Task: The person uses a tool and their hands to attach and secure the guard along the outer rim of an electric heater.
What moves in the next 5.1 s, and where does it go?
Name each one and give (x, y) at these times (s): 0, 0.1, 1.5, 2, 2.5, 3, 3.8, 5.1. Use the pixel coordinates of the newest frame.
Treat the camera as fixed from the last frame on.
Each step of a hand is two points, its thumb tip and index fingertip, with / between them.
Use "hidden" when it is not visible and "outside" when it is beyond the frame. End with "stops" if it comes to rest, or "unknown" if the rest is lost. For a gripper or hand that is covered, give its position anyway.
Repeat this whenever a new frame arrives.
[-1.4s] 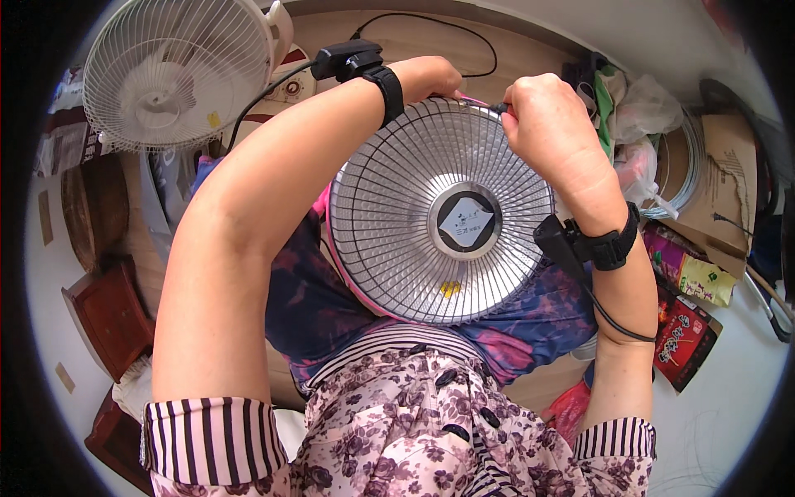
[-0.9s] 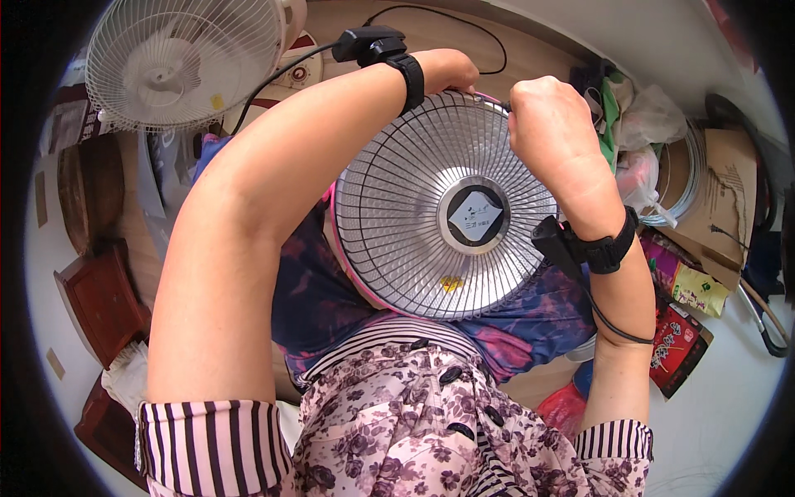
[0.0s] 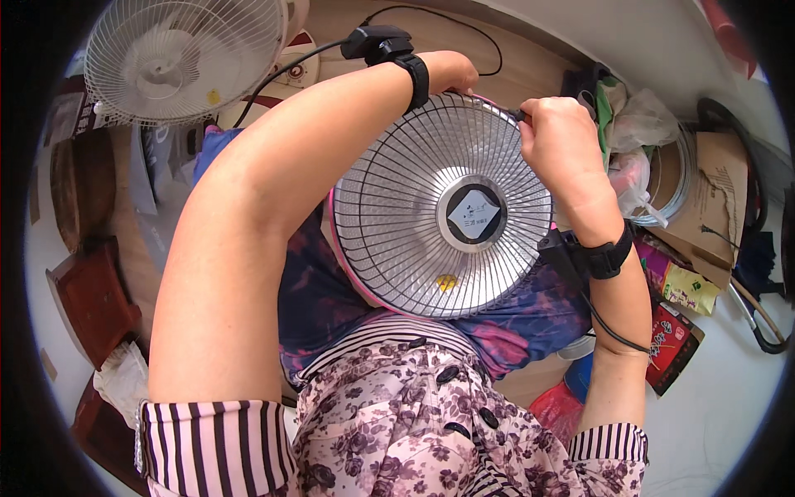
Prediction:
small dark-handled screwdriver: (518, 116) (519, 117) (504, 105) (505, 107) (504, 105) (502, 106) (499, 105) (499, 99)
left hand: (464, 100)/(448, 96) (464, 99)/(449, 96) (458, 96)/(448, 96) (460, 98)/(448, 94) (450, 96)/(451, 91) (454, 97)/(452, 89) (450, 94)/(453, 87) (442, 89)/(451, 84)
right hand: (533, 125)/(532, 121) (531, 125)/(532, 120) (520, 115)/(517, 102) (519, 122)/(517, 107) (521, 116)/(517, 107) (522, 118)/(516, 111) (520, 114)/(514, 109) (505, 100)/(522, 102)

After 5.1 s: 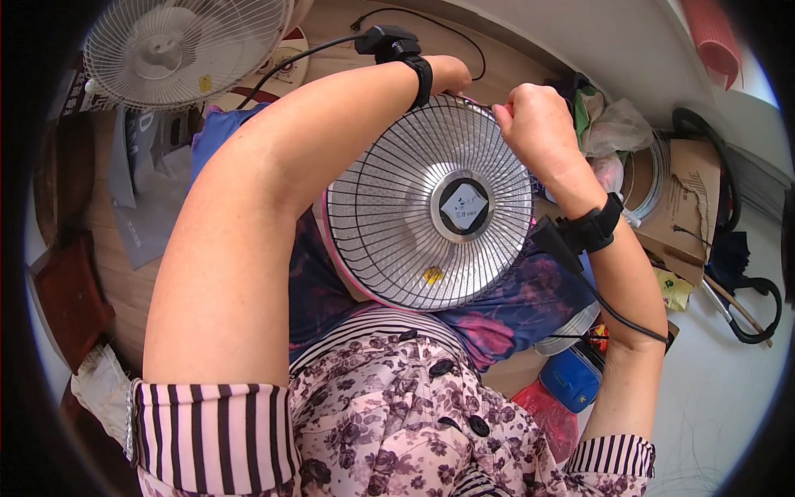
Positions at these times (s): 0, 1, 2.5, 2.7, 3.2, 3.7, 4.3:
left hand: (437, 99)/(446, 94) (450, 103)/(449, 95) (452, 99)/(444, 92) (437, 95)/(445, 94) (456, 101)/(442, 92) (453, 101)/(440, 94) (451, 95)/(443, 92)
right hand: (501, 110)/(516, 113) (510, 109)/(511, 100) (503, 112)/(511, 108) (504, 114)/(511, 107) (501, 114)/(516, 112) (510, 99)/(516, 99) (510, 108)/(514, 94)

